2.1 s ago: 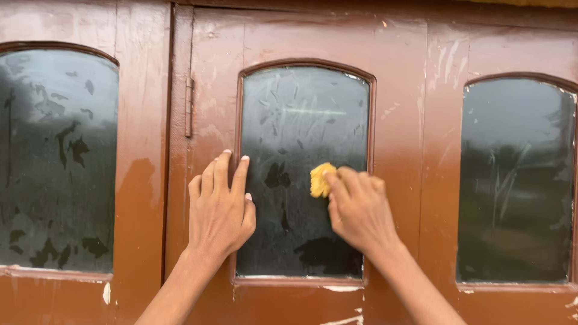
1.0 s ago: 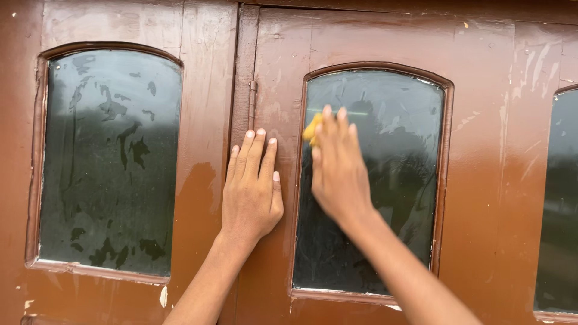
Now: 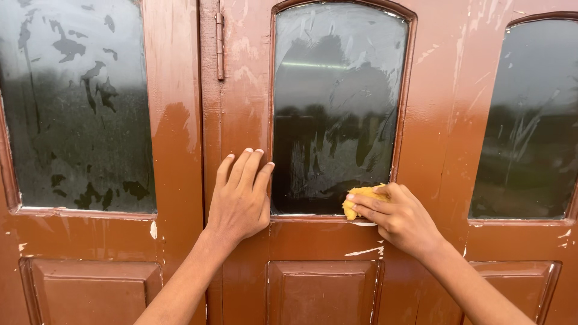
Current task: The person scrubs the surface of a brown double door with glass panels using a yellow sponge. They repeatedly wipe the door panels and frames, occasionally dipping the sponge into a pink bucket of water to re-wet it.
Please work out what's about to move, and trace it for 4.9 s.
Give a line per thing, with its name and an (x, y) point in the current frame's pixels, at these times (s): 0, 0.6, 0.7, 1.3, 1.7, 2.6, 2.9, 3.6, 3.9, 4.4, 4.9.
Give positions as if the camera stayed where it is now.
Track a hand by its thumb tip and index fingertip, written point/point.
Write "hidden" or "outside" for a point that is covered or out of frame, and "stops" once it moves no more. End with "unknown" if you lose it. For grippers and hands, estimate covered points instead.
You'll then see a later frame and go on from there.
yellow sponge: (361, 201) (303, 153) (324, 104) (281, 195) (281, 205) (304, 178) (343, 160) (284, 151) (360, 65) (383, 65) (385, 56)
left hand: (260, 187)/(267, 162) (254, 137)/(258, 108) (252, 141)/(257, 112) (248, 149)/(252, 120) (242, 159)/(248, 131) (263, 136)/(267, 105) (262, 135)/(263, 102) (252, 119)/(258, 100) (252, 120)/(256, 86) (270, 80)/(270, 50) (268, 73)/(261, 30)
right hand: (379, 216)/(354, 201) (322, 155)/(312, 139) (332, 126)/(326, 106) (300, 202)/(281, 188) (299, 227)/(278, 208) (322, 186)/(309, 174) (353, 177)/(346, 156) (295, 164)/(280, 146) (363, 88)/(364, 62) (387, 93)/(393, 64) (385, 74)/(395, 53)

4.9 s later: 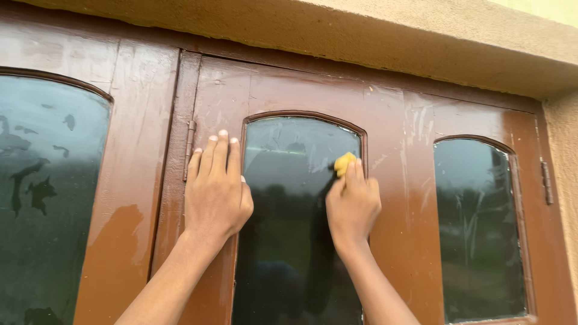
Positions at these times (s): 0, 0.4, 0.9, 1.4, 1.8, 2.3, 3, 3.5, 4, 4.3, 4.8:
yellow sponge: (344, 164) (263, 150) (313, 122) (250, 164) (272, 138) (339, 145) (385, 127) (411, 126) (417, 130) (438, 124) (435, 198)
left hand: (236, 178)/(231, 140) (222, 157)/(230, 136) (222, 158)/(225, 120) (210, 154)/(213, 120) (221, 158)/(229, 124) (226, 161)/(235, 131) (334, 147)/(340, 112) (365, 140)/(347, 114) (393, 139)/(384, 110) (395, 142)/(386, 115) (392, 196)/(395, 168)
right hand: (345, 179)/(352, 162) (272, 169)/(265, 146) (311, 139)/(319, 120) (258, 180)/(249, 161) (288, 154)/(276, 134) (350, 164)/(345, 141) (393, 146)/(388, 127) (418, 147)/(417, 125) (424, 145)/(424, 122) (445, 141)/(445, 119) (446, 214)/(442, 192)

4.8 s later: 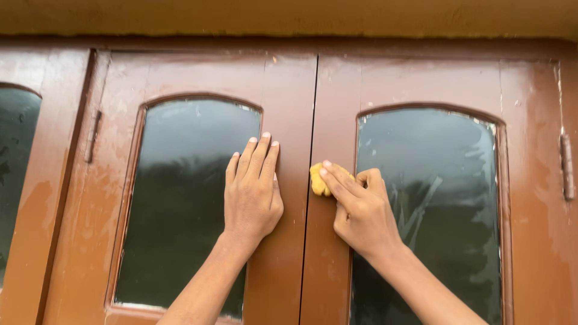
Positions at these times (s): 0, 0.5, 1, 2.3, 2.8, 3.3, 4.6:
yellow sponge: (322, 180) (321, 229) (306, 303) outside outside outside outside
left hand: (270, 175)/(272, 143) (260, 247)/(262, 212) (228, 319)/(230, 272) outside/(235, 324) outside outside outside
right hand: (345, 201)/(322, 171) (350, 251)/(322, 224) (331, 318)/(307, 295) outside outside outside outside

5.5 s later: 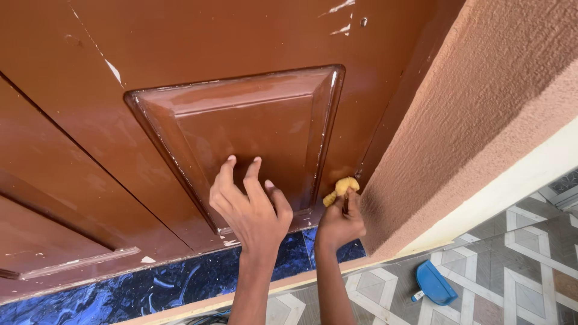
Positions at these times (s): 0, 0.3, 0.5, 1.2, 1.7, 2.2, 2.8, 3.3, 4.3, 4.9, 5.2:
yellow sponge: (344, 189) (339, 201) (338, 213) (265, 233) (249, 237) (348, 210) (292, 224) (233, 240) (308, 211) (331, 68) outside
left hand: (264, 186)/(254, 163) (260, 195)/(253, 174) (259, 203)/(253, 184) (183, 250)/(177, 229) (198, 236)/(187, 218) (253, 211)/(237, 195) (197, 235)/(186, 212) (130, 255)/(115, 227) (205, 220)/(170, 204) (103, 65)/(59, 10) outside
right hand: (341, 196)/(351, 189) (340, 206)/(346, 201) (337, 215)/(345, 211) (268, 232)/(268, 227) (251, 237)/(254, 233) (349, 213)/(353, 209) (292, 227)/(298, 224) (233, 241)/(239, 239) (304, 213)/(311, 211) (324, 81)/(339, 72) outside

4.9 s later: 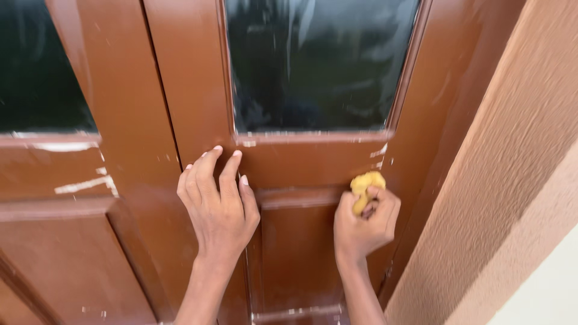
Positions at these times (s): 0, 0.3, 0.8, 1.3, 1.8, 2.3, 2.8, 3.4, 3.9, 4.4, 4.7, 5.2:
yellow sponge: (366, 187) (385, 126) (418, 38) outside outside outside outside outside outside outside outside outside
left hand: (239, 178)/(234, 154) (244, 131)/(228, 100) (241, 45)/outside outside outside outside outside outside outside outside outside outside
right hand: (360, 194)/(371, 190) (377, 144)/(386, 129) (427, 55)/(438, 25) outside outside outside outside outside outside outside outside outside

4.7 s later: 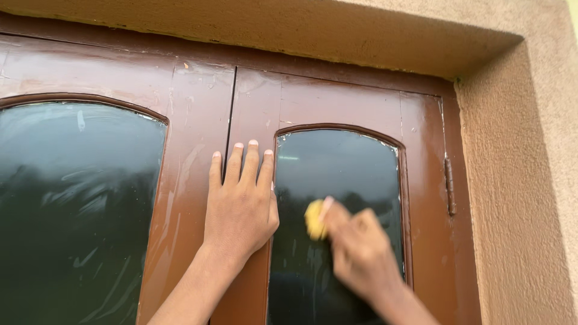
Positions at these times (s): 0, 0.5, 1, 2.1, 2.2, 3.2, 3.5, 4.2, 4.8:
yellow sponge: (316, 219) (316, 218) (288, 272) outside outside (335, 276) outside (389, 248) (394, 295)
left hand: (269, 189)/(265, 153) (251, 261)/(257, 219) (243, 280)/(246, 239) outside/(281, 314) outside/(283, 309) (271, 320)/(266, 269) outside/(262, 273) (272, 310)/(274, 270) (295, 305)/(292, 277)
right hand: (338, 233)/(325, 215) (336, 235)/(322, 209) (311, 297)/(294, 267) outside outside (356, 299)/(342, 273) outside (400, 266)/(393, 251) (401, 315)/(401, 298)

